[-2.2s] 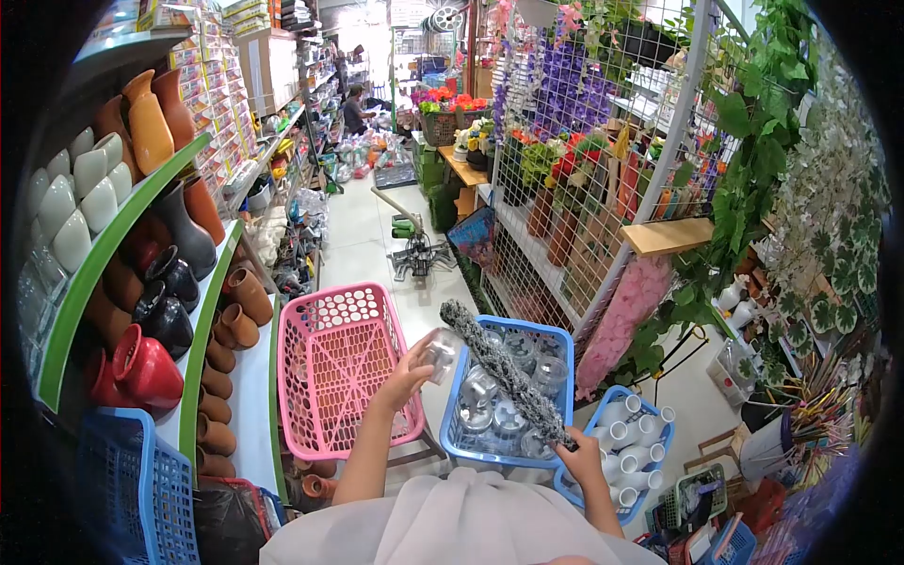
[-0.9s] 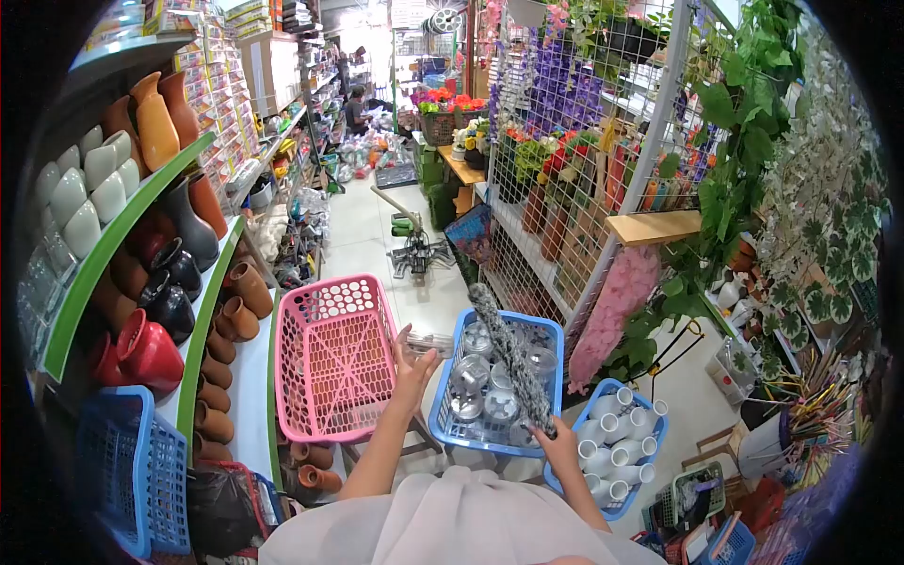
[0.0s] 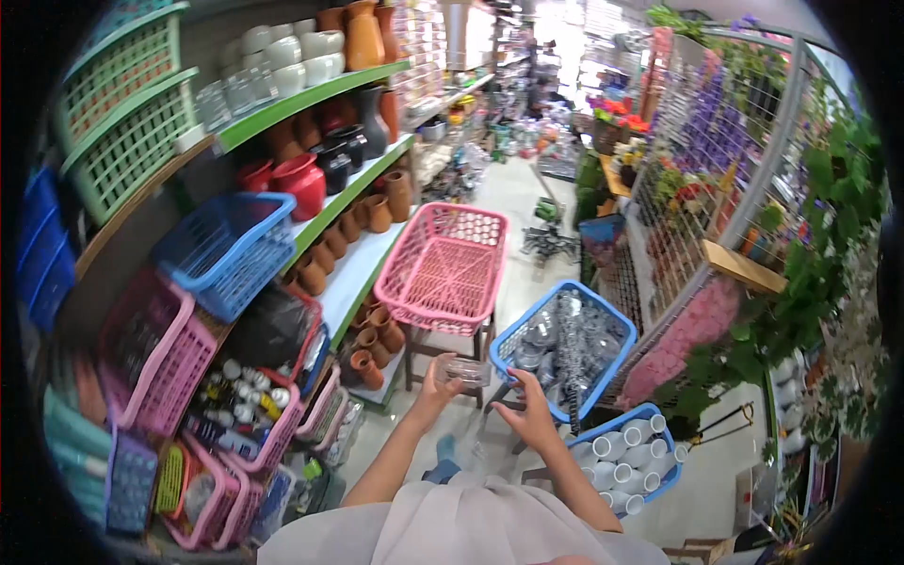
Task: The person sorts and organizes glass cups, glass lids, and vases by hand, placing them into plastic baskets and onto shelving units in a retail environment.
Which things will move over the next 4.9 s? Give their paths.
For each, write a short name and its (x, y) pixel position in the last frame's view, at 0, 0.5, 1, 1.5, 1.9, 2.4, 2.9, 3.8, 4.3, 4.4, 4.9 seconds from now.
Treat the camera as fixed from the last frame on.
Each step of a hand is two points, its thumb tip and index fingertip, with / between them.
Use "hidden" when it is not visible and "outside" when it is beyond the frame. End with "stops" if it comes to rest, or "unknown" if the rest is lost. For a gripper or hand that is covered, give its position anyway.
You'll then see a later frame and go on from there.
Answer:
round clear glass dish: (468, 371) (344, 420) (168, 353) (131, 337) (135, 342) (140, 347) (140, 347) hidden hidden hidden hidden
left hand: (458, 378)/(449, 355) (337, 426)/(333, 403) (154, 399)/(145, 386) (117, 386)/(113, 370) (118, 387)/(113, 371) (116, 386)/(111, 368) (114, 378)/(109, 366) (452, 379)/(460, 360) (537, 378)/(542, 370) (539, 372)/(543, 365) (546, 343)/(550, 339)
right hand: (496, 406)/(511, 371) (367, 427)/(360, 397) (195, 340)/(195, 315) (138, 313)/(148, 309) (142, 334)/(147, 322) (144, 330)/(170, 326) (123, 293)/(135, 285) (467, 377)/(469, 368) (559, 397)/(566, 396) (563, 395)/(572, 394) (573, 389)/(592, 383)

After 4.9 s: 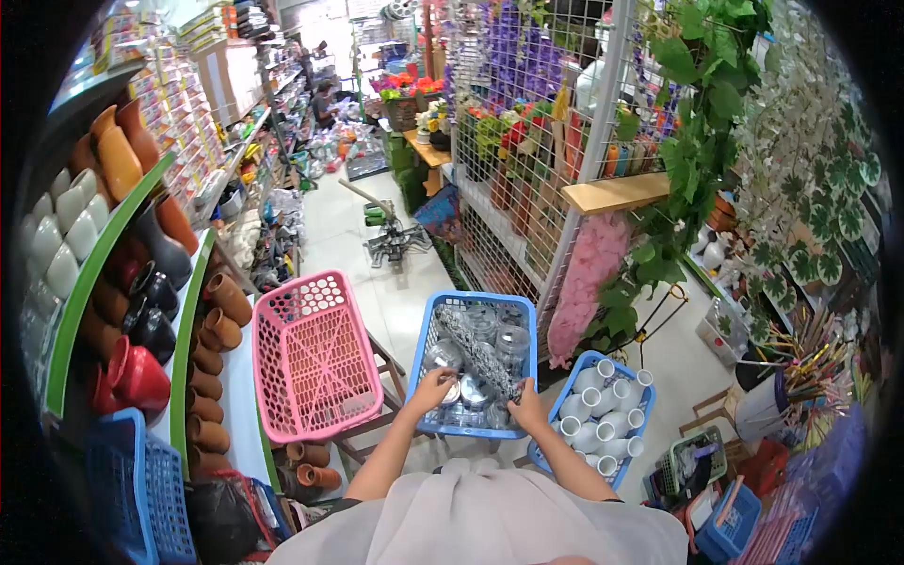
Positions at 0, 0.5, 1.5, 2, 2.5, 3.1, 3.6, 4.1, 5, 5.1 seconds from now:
gray fluffy duster: (476, 353) (524, 348) (550, 356) (509, 347) (496, 357) (522, 374) (530, 390) (520, 417) (498, 435) (484, 446)
round clear glass dish: hidden (454, 319) (479, 321) (472, 323) (461, 334) (478, 368) (476, 412) (464, 428) (390, 420) (385, 425)
left hand: (454, 380)/(455, 371) (468, 336)/(468, 324) (484, 340)/(470, 304) (482, 347)/(465, 300) (476, 355)/(453, 312) (491, 386)/(459, 344) (489, 433)/(453, 392) (461, 456)/(452, 410) (393, 442)/(369, 414) (393, 442)/(366, 418)
right hand: (509, 401)/(523, 385) (531, 414)/(543, 407) (546, 426)/(558, 422) (529, 413)/(545, 404) (542, 418)/(551, 407) (568, 437)/(577, 427) (575, 449)/(582, 435) (577, 462)/(581, 453) (552, 478)/(553, 467) (547, 478)/(549, 468)

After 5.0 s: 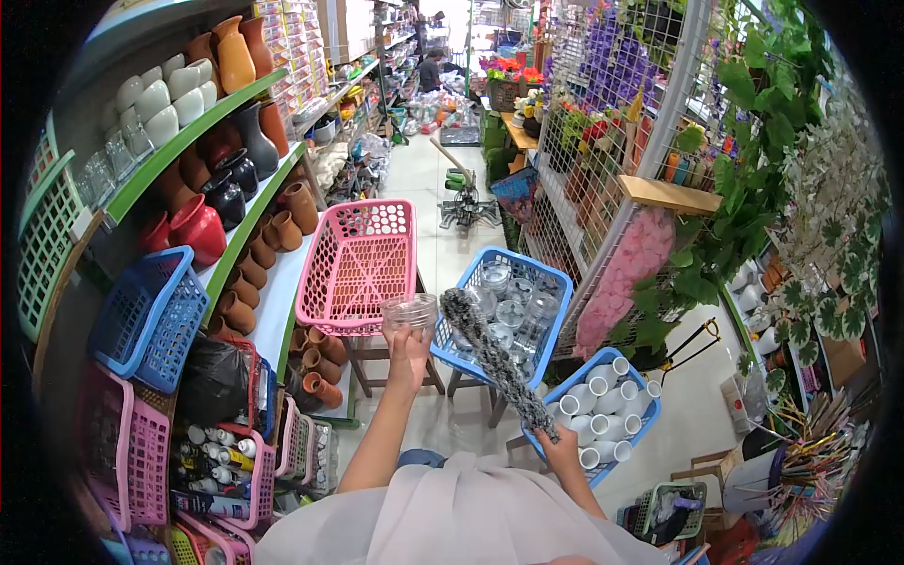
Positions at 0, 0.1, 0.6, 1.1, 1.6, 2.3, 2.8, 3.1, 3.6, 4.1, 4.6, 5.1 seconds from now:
gray fluffy duster: (499, 364) (483, 368) (482, 361) (502, 370) (503, 380) (480, 321) (474, 342) stops
round clear glass dish: (410, 314) (404, 317) (415, 325) (430, 341) (427, 335) (371, 358) (314, 402) (289, 413) (154, 450) (94, 477) (96, 450) (92, 444)
left hand: (405, 327)/(394, 304) (405, 329)/(391, 307) (416, 339)/(403, 306) (418, 346)/(430, 318) (410, 337)/(431, 316) (341, 365)/(364, 347) (302, 413)/(293, 385) (312, 433)/(265, 390) (165, 492)/(129, 467) (123, 503)/(107, 507) stops
right hand: (532, 432)/(538, 424) (528, 430)/(533, 422) (532, 423)/(538, 415) (549, 428)/(560, 422) (552, 440)/(559, 435) (510, 372)/(524, 357) (465, 368)/(472, 348) (324, 432)/(305, 387) (178, 474)/(148, 432) (106, 490)/(86, 458) (124, 490)/(99, 461) (123, 483)/(95, 455)

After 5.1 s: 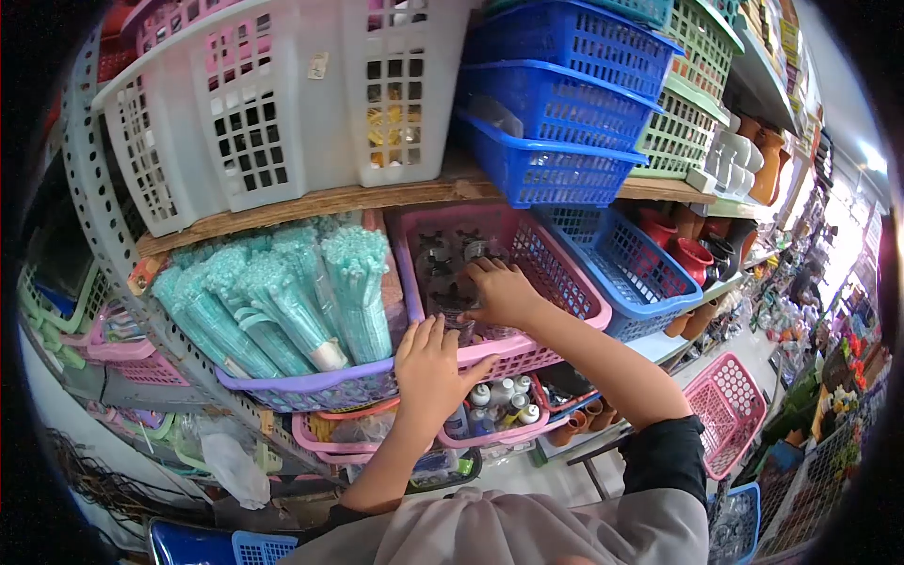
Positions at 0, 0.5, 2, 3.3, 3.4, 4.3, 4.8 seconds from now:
gray fluffy duster: (714, 532) (714, 532) (756, 529) outside outside (755, 538) (751, 564)
round clear glass dish: hidden hidden hidden (741, 505) (745, 507) (775, 493) (765, 513)
left hand: (490, 358)/(452, 331) (546, 352)/(551, 335) (728, 521)/(732, 519) (731, 515)/(750, 497) (736, 517)/(757, 497) (782, 484)/(776, 499) (772, 504)/(763, 516)
right hand: (466, 322)/(469, 270) (605, 379)/(614, 367) outside outside outside outside outside

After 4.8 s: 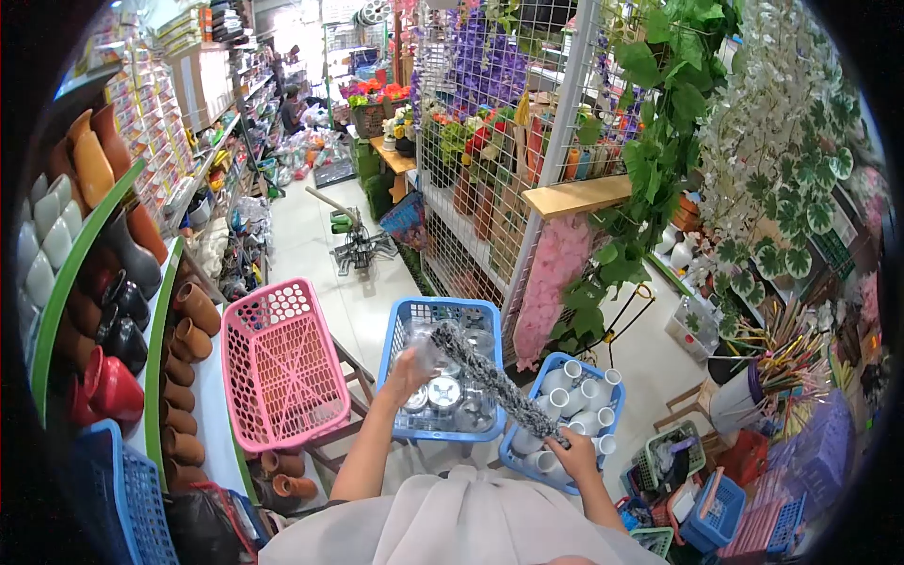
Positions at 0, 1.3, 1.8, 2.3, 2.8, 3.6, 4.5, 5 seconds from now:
gray fluffy duster: (499, 384) (520, 462) (502, 461) (489, 450) (471, 466) (474, 442) (449, 369) (476, 417)
round clear glass dish: (425, 349) (449, 456) (403, 465) (394, 456) (394, 448) (414, 443) (347, 437) (403, 484)
left hand: (412, 348)/(433, 339) (464, 477)/(441, 444) (397, 488)/(397, 444) (394, 467)/(372, 436) (380, 469)/(402, 430) (387, 458)/(418, 429) (332, 452)/(349, 424) (396, 492)/(389, 473)
right hand: (545, 443)/(556, 437) (583, 486)/(586, 474) (563, 493)/(563, 485) (550, 488)/(551, 478) (543, 496)/(549, 485) (536, 485)/(539, 471) (481, 411)/(479, 385) (433, 522)/(398, 469)

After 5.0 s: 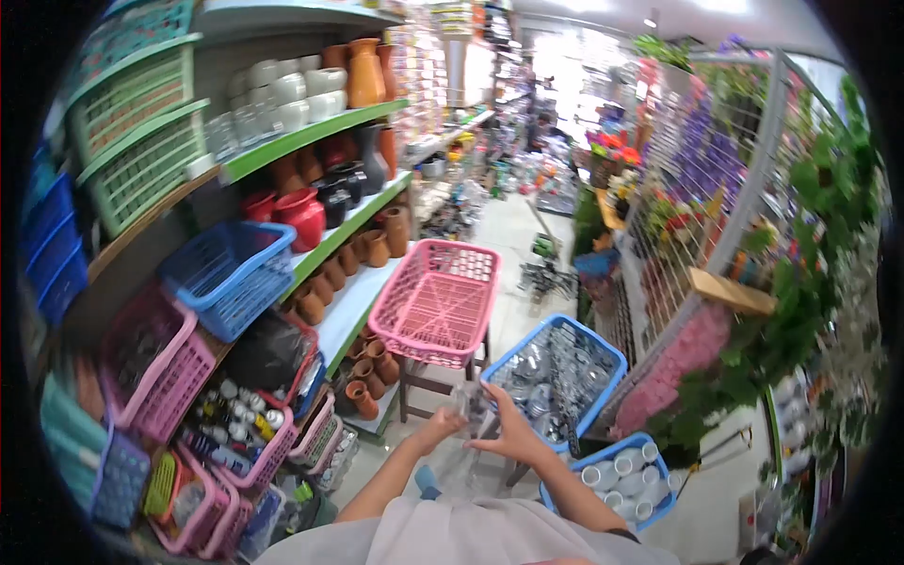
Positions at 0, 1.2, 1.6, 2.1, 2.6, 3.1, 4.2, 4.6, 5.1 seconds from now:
gray fluffy duster: (565, 384) hidden hidden hidden hidden hidden (564, 376) (565, 377) (594, 411)
round clear glass dish: (472, 408) (123, 345) (126, 335) (111, 343) hidden hidden hidden hidden hidden
left hand: (460, 414)/(464, 407) (129, 411)/(116, 397) (144, 415)/(126, 404) (140, 413)/(125, 405) (139, 412)/(124, 405) (117, 397)/(111, 386) (510, 398)/(506, 396) (526, 401)/(524, 397) (551, 426)/(538, 419)
right hand: (468, 444)/(485, 383) (132, 366)/(123, 323) (128, 349)/(124, 314) (111, 354)/(97, 324) (119, 353)/(102, 337) (138, 349)/(129, 348) (565, 427)/(576, 421) (563, 423)/(577, 422) (580, 471)/(598, 467)

